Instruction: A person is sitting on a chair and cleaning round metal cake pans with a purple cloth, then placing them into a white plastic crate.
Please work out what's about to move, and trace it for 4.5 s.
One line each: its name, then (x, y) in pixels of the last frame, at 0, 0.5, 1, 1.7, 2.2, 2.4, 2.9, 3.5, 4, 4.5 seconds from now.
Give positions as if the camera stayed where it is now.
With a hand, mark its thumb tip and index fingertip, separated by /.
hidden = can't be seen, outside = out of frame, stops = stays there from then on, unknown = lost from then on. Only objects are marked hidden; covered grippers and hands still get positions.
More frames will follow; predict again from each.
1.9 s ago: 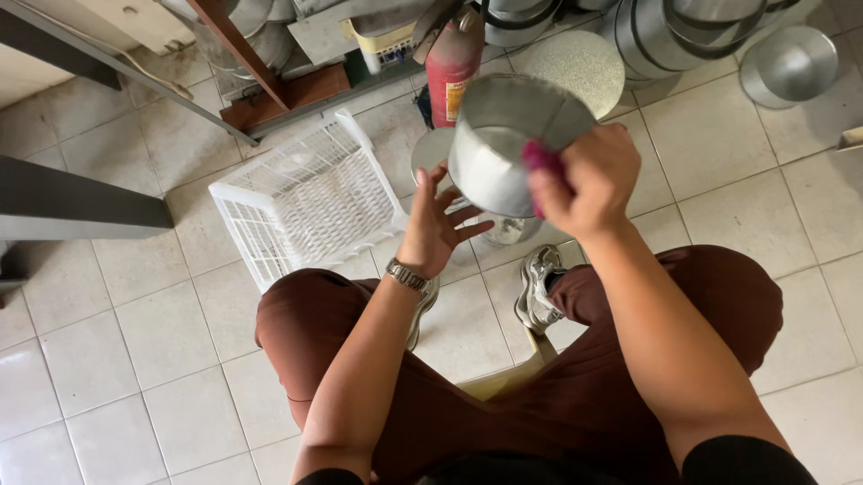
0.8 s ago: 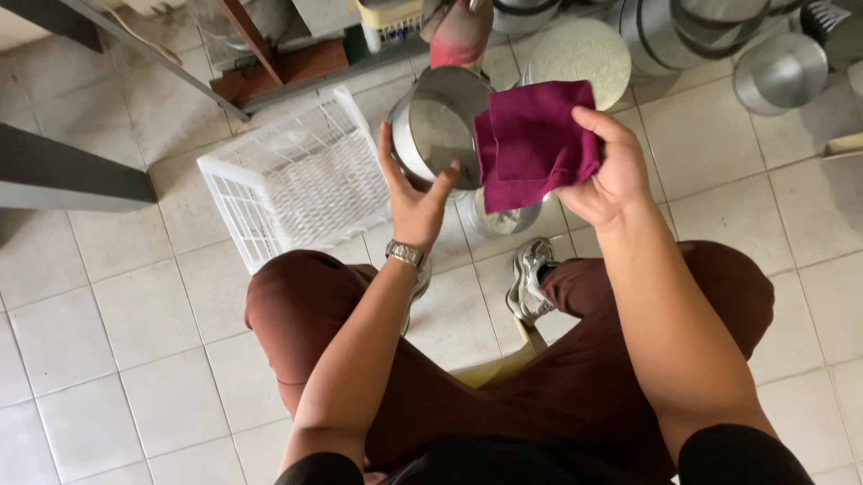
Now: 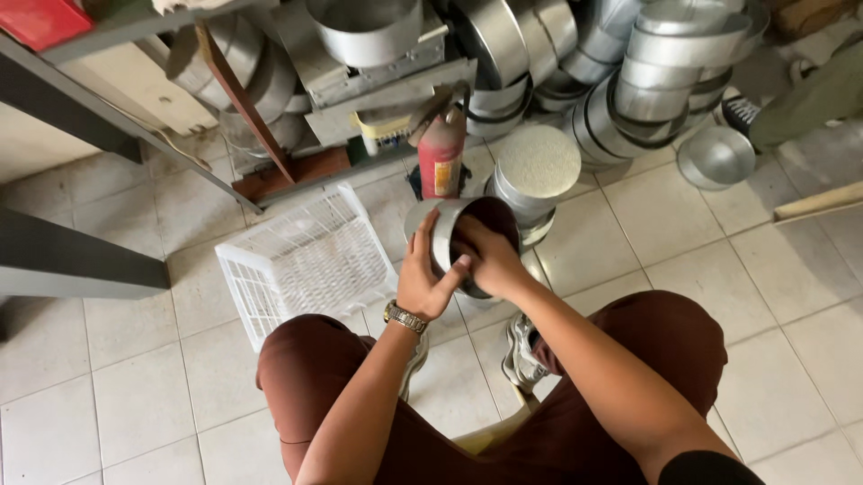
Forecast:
round metal cake pan: (467, 245) (478, 263) (482, 348) (478, 369) (451, 362) (454, 361) (456, 368) (425, 367) (414, 400) (401, 390)
purple cloth: (488, 224) (494, 241) (504, 342) (472, 348) (458, 337) (459, 332) (460, 328) (448, 394) (431, 345) (447, 365)
left hand: (468, 270)/(436, 217) (478, 284)/(443, 226) (471, 361)/(438, 304) (474, 381)/(442, 329) (446, 372)/(415, 331) (448, 373)/(419, 328) (460, 388)/(419, 328) (441, 393)/(395, 338) (401, 416)/(368, 348) (438, 425)/(369, 367)
right hand: (454, 249)/(447, 230) (452, 279)/(433, 259) (469, 404)/(466, 387) (470, 353)/(475, 346) (437, 381)/(432, 370) (451, 363)/(447, 350) (458, 361)/(458, 349) (429, 389)/(419, 380) (457, 387)/(441, 365) (479, 371)/(463, 356)

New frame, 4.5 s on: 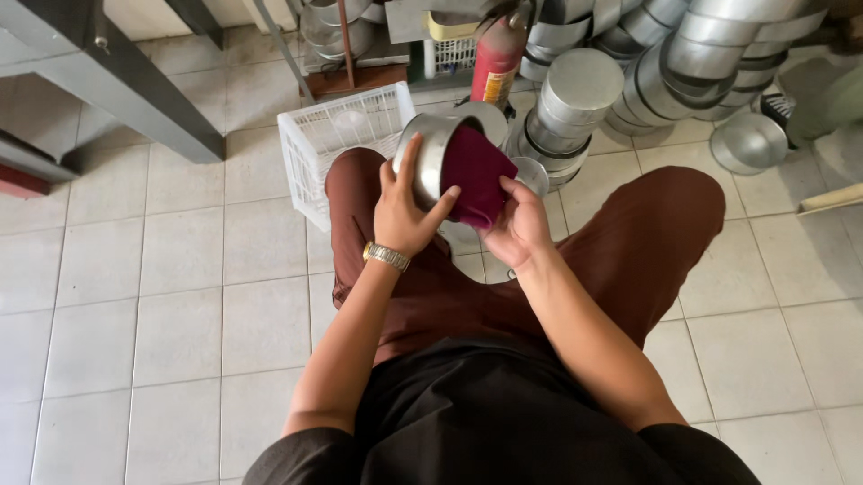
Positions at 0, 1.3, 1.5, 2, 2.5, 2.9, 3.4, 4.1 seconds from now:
round metal cake pan: (440, 164) (485, 223) (457, 210) (461, 223) (480, 224) (489, 216) (488, 202) (502, 106)
purple cloth: (476, 178) (483, 204) (454, 242) (464, 264) (495, 226) (499, 189) (506, 128) (528, 73)
left hand: (463, 200)/(419, 142) (481, 237)/(463, 189) (454, 229)/(437, 177) (470, 243)/(454, 198) (481, 263)/(473, 202) (481, 264)/(459, 201) (444, 181)/(450, 182) (479, 80)/(469, 114)
right hand: (502, 181)/(490, 178) (477, 200)/(467, 210) (444, 265)/(443, 259) (455, 255)/(439, 254) (500, 196)/(490, 202) (505, 201)/(495, 208) (489, 148)/(490, 151) (546, 88)/(536, 78)

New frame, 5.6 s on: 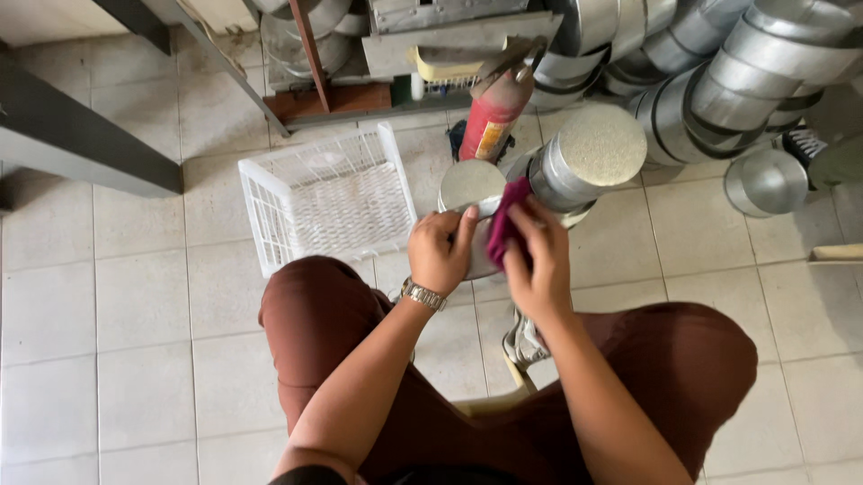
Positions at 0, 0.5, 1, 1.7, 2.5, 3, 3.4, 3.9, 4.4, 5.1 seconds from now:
round metal cake pan: (483, 236) (494, 226) (489, 215) (505, 218) (495, 227) (505, 233) (497, 235) (489, 240) (481, 227) (494, 176)
purple cloth: (508, 221) (526, 203) (526, 192) (570, 177) (534, 212) (513, 217) (537, 232) (523, 224) (526, 266) (574, 154)
left hand: (475, 219)/(461, 249) (484, 205)/(468, 241) (449, 193)/(450, 232) (453, 206)/(463, 216) (452, 206)/(471, 222) (465, 226)/(481, 242) (463, 228)/(465, 250) (465, 227)/(463, 256) (422, 224)/(444, 218) (454, 120)/(454, 131)
right hand: (514, 247)/(515, 215) (526, 216)/(534, 185) (538, 192)/(533, 167) (598, 187)/(596, 161) (497, 246)/(506, 201) (474, 266)/(471, 224) (554, 206)/(535, 213) (539, 240)/(530, 212) (530, 216)/(492, 211) (590, 136)/(559, 154)

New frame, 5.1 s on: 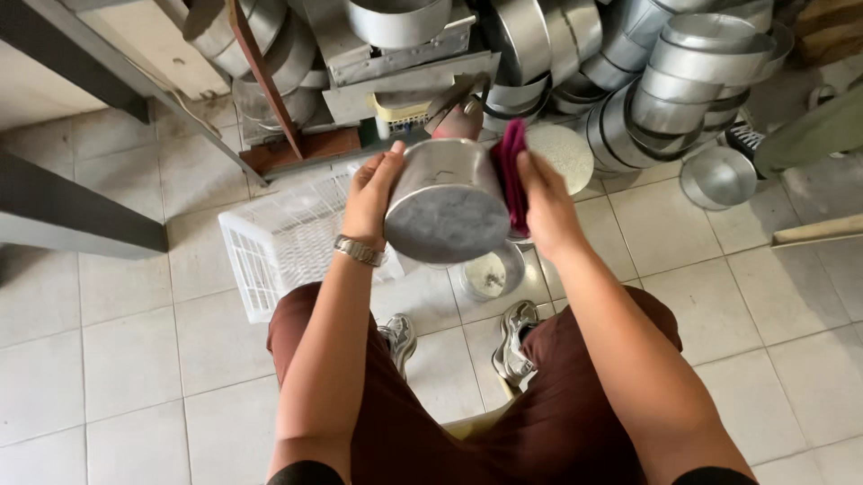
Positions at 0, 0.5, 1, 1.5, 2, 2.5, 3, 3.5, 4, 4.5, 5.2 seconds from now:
round metal cake pan: (446, 202) (434, 195) (435, 211) (433, 218) (425, 210) (449, 274) (446, 258) (443, 260) (430, 224) (436, 220) (441, 203)
purple cloth: (512, 175) (546, 164) (474, 198) (446, 204) (516, 177) (495, 203) (472, 208) (488, 196) (443, 199) (469, 181) (467, 200)
left hand: (404, 157)/(408, 166) (381, 175)/(385, 195) (408, 196)/(405, 215) (426, 201)/(418, 217) (365, 197)/(373, 217) (467, 241)/(448, 195) (447, 230)/(438, 221) (444, 227)/(433, 188) (408, 191)/(413, 207) (395, 195)/(399, 217) (390, 194)/(413, 210)
right hand: (522, 158)/(501, 176) (586, 148)/(554, 142) (483, 186)/(468, 168) (449, 234)/(437, 193) (557, 163)/(528, 150) (520, 198)/(506, 177) (499, 210)/(492, 175) (525, 172)/(507, 164) (441, 259)/(423, 230) (482, 217)/(459, 185) (459, 237)/(456, 203)

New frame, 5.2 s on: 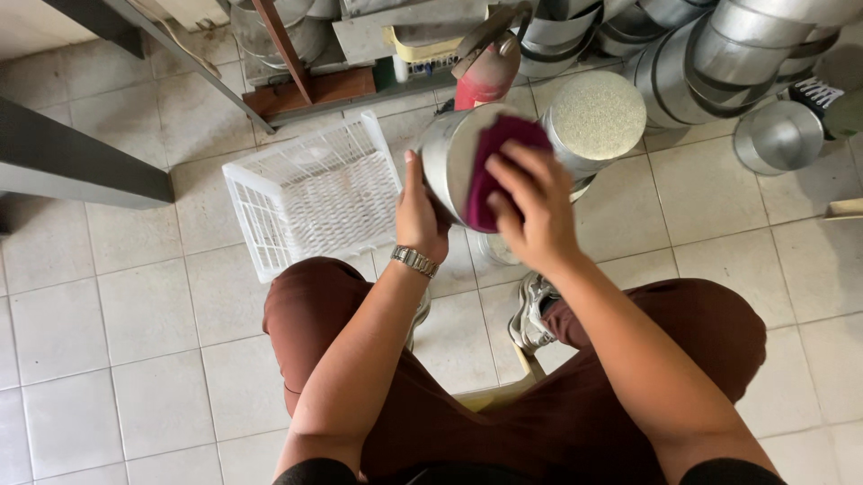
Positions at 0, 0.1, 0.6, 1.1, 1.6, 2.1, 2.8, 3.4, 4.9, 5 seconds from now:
round metal cake pan: (472, 164) (480, 174) (491, 176) (501, 182) (502, 180) (509, 210) (493, 279) (508, 151) (495, 178) (504, 173)
purple cloth: (506, 164) (520, 141) (538, 167) (538, 164) (540, 196) (564, 215) (527, 265) (513, 192) (547, 232) (555, 228)
left hand: (413, 152)/(438, 171) (431, 151)/(456, 183) (441, 172)/(461, 193) (461, 182)/(472, 207) (453, 186)/(462, 220) (463, 227)/(477, 245) (447, 268)/(465, 294) (430, 152)/(470, 167) (417, 159)/(452, 154) (429, 163)/(462, 165)
right hand: (493, 207)/(492, 167) (523, 170)/(524, 129) (561, 150)/(544, 127) (552, 182)/(550, 135) (557, 160)/(528, 171) (602, 193)/(562, 164) (531, 301)/(509, 265) (469, 271)/(462, 233) (556, 167)/(529, 169) (564, 160)/(533, 157)

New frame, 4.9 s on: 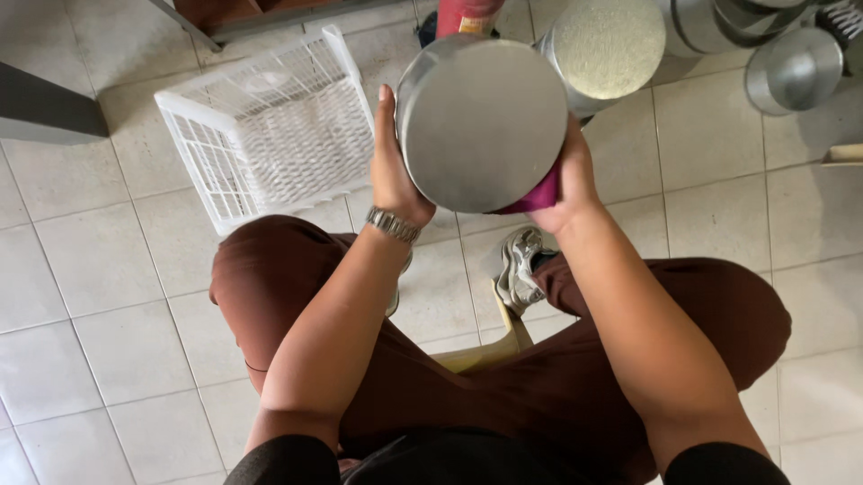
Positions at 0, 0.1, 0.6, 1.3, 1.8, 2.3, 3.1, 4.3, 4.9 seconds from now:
round metal cake pan: (481, 124) (492, 118) (493, 125) (475, 104) (480, 98) (509, 126) (511, 132) (481, 106) (488, 122)
purple cloth: (539, 191) (548, 186) (514, 172) (601, 89) (604, 88) (546, 93) (524, 140) (537, 139) (525, 119)
left hand: (385, 99)/(429, 91) (400, 105)/(442, 104) (451, 123)/(498, 120) (476, 151)/(468, 117) (434, 125)/(461, 110) (483, 153)/(481, 137) (485, 147)/(483, 131) (455, 142)/(444, 121) (492, 134)/(466, 109)
right hand: (555, 112)/(522, 112) (566, 103)/(529, 98) (521, 174)/(527, 176) (648, 84)/(628, 57) (681, 69)/(653, 55) (514, 174)/(499, 173) (497, 193)/(487, 193) (542, 138)/(529, 119) (513, 187)/(503, 171)

